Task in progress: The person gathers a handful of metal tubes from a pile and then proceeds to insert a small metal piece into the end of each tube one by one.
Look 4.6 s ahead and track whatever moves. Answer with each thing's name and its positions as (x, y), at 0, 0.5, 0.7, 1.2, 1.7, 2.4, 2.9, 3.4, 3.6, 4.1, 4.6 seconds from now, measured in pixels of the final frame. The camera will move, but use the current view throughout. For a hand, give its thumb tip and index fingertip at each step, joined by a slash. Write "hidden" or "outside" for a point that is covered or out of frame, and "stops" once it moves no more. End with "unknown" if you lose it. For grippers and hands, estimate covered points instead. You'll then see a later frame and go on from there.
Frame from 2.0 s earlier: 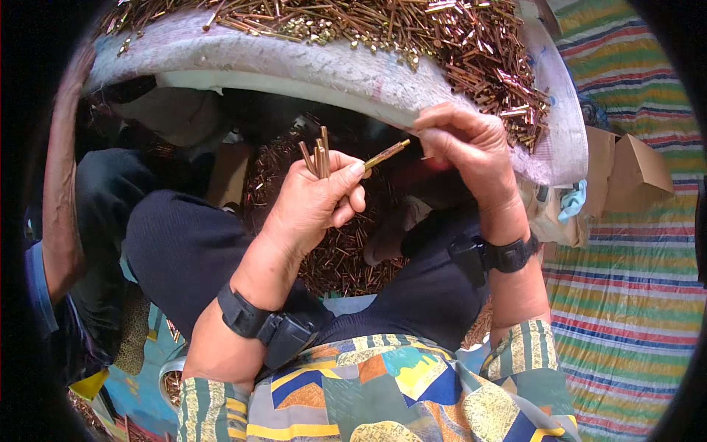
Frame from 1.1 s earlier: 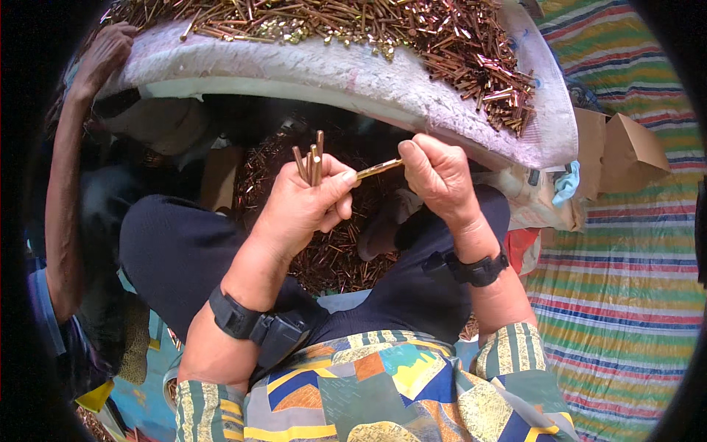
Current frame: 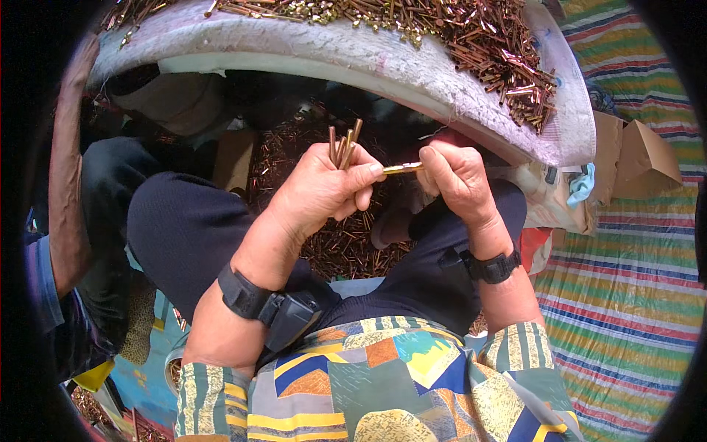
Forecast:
bunch of metal rods: (344, 148) (345, 160) (337, 160) (322, 145) (330, 150) (310, 144) (314, 143) (320, 140) (325, 143) (334, 139) (339, 145)
brass-colored metal tube: hidden (395, 154) (393, 146) (387, 130) (397, 143) (375, 125) (380, 129) (385, 127) (390, 131) (401, 136) (403, 145)
left hand: (381, 163)/(381, 172) (390, 172)/(394, 181) (379, 166)/(385, 180) (365, 150)/(373, 150) (374, 159)/(383, 156) (355, 141)/(365, 145) (360, 144)/(369, 149) (364, 141)/(372, 148) (369, 145)/(377, 152) (377, 148)/(384, 155) (379, 154)/(384, 164)
right hand: (421, 149)/(425, 175) (414, 143)/(406, 139) (431, 115)/(427, 118) (473, 85)/(469, 76) (451, 120)/(447, 123) (426, 56)/(406, 30) (473, 80)/(469, 73) (459, 67)/(458, 64) (444, 111)/(434, 102) (430, 126)/(432, 96) (425, 129)/(425, 108)

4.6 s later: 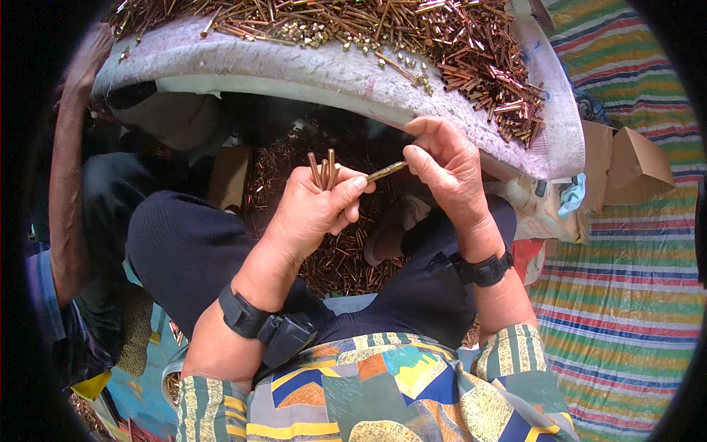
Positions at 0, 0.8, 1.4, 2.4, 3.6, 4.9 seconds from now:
bunch of metal rods: (325, 171) (318, 168) (330, 171) (337, 181) (331, 171) (306, 149)
brass-colored metal tube: hidden hidden hidden (392, 179) (388, 173) (368, 145)
left hand: (364, 180)/(369, 189) (360, 180)/(365, 186) (365, 185)/(367, 178) (370, 189)/(378, 200) (360, 183)/(367, 195) (340, 154)/(350, 154)
right hand: (407, 153)/(407, 132) (408, 155)/(407, 171) (414, 145)/(426, 163) (395, 181)/(390, 181) (423, 160)/(413, 153) (411, 127)/(401, 112)

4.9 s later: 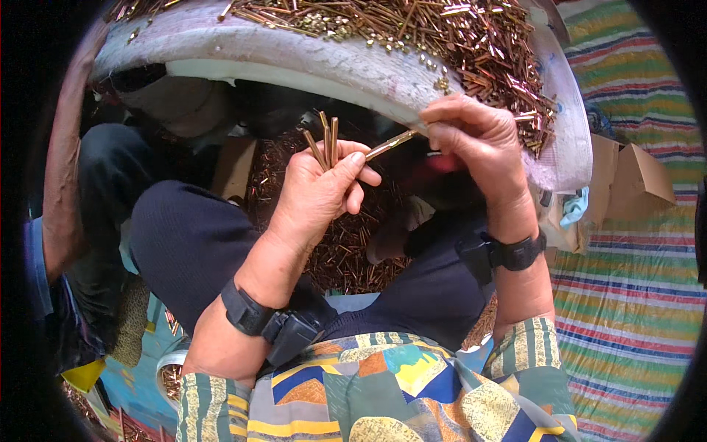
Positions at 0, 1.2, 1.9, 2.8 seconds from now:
bunch of metal rods: (326, 144) hidden (363, 161) (376, 188)
brass-colored metal tube: (390, 145) (412, 172) (414, 183) hidden
right hand: (435, 131)/(426, 115) (441, 151)/(444, 170) (437, 172)/(443, 194) (459, 159)/(456, 163)

